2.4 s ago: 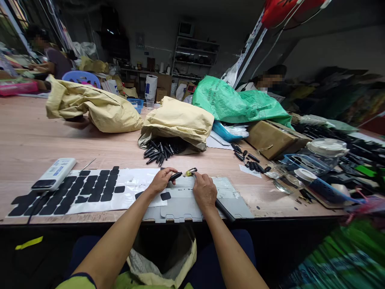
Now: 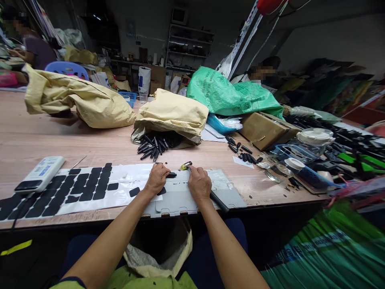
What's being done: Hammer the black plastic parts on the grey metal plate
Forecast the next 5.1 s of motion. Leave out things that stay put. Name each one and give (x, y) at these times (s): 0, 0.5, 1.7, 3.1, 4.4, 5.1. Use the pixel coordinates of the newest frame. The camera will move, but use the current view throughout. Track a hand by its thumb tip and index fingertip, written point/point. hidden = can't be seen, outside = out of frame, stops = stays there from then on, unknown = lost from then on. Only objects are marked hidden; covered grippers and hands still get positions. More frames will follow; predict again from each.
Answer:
left hand: (168, 171)/(171, 174) (170, 173)/(173, 173) (170, 172)/(173, 171) (169, 176)/(174, 178) (174, 221)/(179, 213) (168, 165)/(166, 164)

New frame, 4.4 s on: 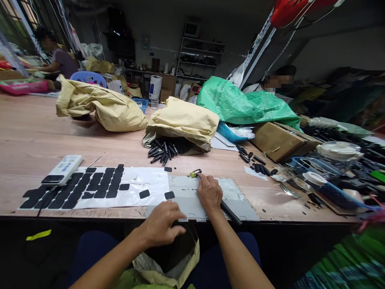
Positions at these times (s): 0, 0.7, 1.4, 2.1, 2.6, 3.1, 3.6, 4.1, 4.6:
small hammer with yellow head and black handle: (215, 195) (214, 195) (212, 195) (206, 196) (214, 189) (218, 193) stops
black plastic part: hidden (176, 167) (183, 179) (182, 179) (182, 180) (181, 171) (187, 182) hidden hidden
left hand: (183, 227)/(187, 219) (177, 170)/(175, 168) (183, 181)/(183, 179) (183, 180)/(184, 179) (182, 182)/(183, 179) (177, 166)/(179, 178) (184, 178)/(183, 190) (181, 200)/(181, 191) (155, 159)/(154, 158)

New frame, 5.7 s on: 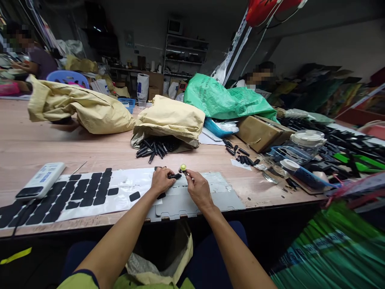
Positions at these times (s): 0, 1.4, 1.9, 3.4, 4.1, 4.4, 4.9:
small hammer with yellow head and black handle: (198, 190) (206, 187) (207, 187) (207, 187) (204, 190) (199, 196) (198, 189)
black plastic part: (174, 177) (172, 169) (174, 177) hidden hidden hidden hidden
left hand: (174, 179)/(174, 176) (168, 167)/(170, 177) (174, 174)/(176, 184) (177, 181)/(176, 177) stops
right hand: (189, 176)/(184, 170) (196, 173)/(192, 168) (195, 173)/(192, 168) (196, 173)/(193, 168) (194, 176)/(190, 169) (190, 181)/(186, 175) (187, 175)/(185, 169)

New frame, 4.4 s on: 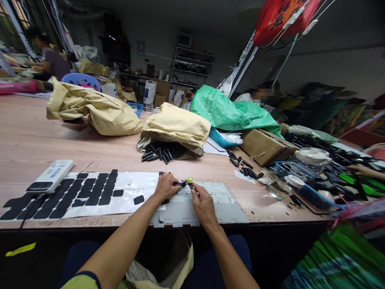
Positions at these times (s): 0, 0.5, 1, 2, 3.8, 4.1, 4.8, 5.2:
small hammer with yellow head and black handle: (203, 205) (202, 198) (210, 194) stops
black plastic part: (180, 184) (180, 185) (180, 185) (180, 187) (200, 169) (224, 206) hidden hidden
left hand: (181, 186)/(181, 185) (181, 187)/(180, 186) (180, 187)/(180, 185) (181, 189)/(180, 186) (199, 169)/(199, 171) (221, 199)/(221, 202) (173, 227)/(174, 226) (152, 155)/(151, 152)
right hand: (195, 189)/(190, 183) (192, 183)/(189, 177) (199, 178)/(196, 173) stops

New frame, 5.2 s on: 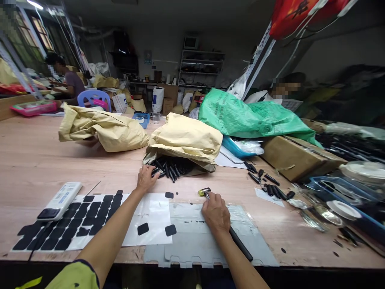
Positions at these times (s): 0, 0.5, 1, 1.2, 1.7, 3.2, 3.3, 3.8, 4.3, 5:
small hammer with yellow head and black handle: (223, 222) (223, 222) (223, 222) (223, 220) (223, 221) (223, 221) (224, 222) (223, 221) (223, 218) (209, 239)
black plastic part: hidden hidden hidden hidden hidden (159, 186) (161, 187) (183, 212) stops
pale yellow sack of black parts: (185, 141) (185, 141) (185, 141) (185, 141) (184, 141) (178, 147) stops
left hand: (157, 174)/(156, 169) (163, 181)/(162, 179) (159, 185)/(162, 184) (164, 182)/(168, 180) (168, 165)/(169, 163) (155, 187)/(154, 183) (160, 190)/(159, 187) (178, 212)/(178, 209) (183, 213)/(183, 210) (183, 214)/(183, 210)
right hand: (209, 200)/(208, 195) (209, 200)/(208, 195) (209, 200)/(208, 195) (209, 200)/(208, 195) (209, 200)/(208, 195) (209, 200)/(208, 195) (208, 200)/(208, 195) (209, 200)/(209, 195) (211, 201)/(208, 194) (196, 218)/(192, 207)

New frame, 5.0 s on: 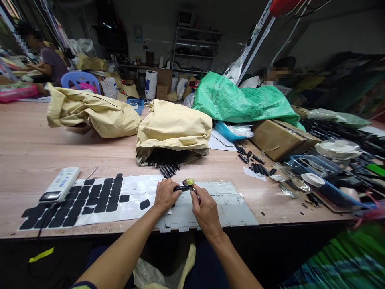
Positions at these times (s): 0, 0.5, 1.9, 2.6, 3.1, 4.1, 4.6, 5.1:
small hammer with yellow head and black handle: (204, 208) (216, 201) (216, 198) (216, 200) (206, 203) (218, 201) stops
black plastic part: hidden hidden hidden (181, 188) (182, 187) (182, 187) (180, 257) hidden
left hand: (180, 191)/(180, 188) (180, 192)/(179, 189) (164, 172)/(160, 176) (181, 190)/(182, 187) (182, 190)/(183, 187) (182, 189)/(182, 187) (180, 260)/(180, 256) (184, 212)/(183, 214)
right hand: (192, 193)/(189, 184) (204, 183)/(201, 179) (203, 184)/(202, 180) (203, 184)/(202, 179) (196, 188)/(192, 183) (203, 184)/(203, 179) stops

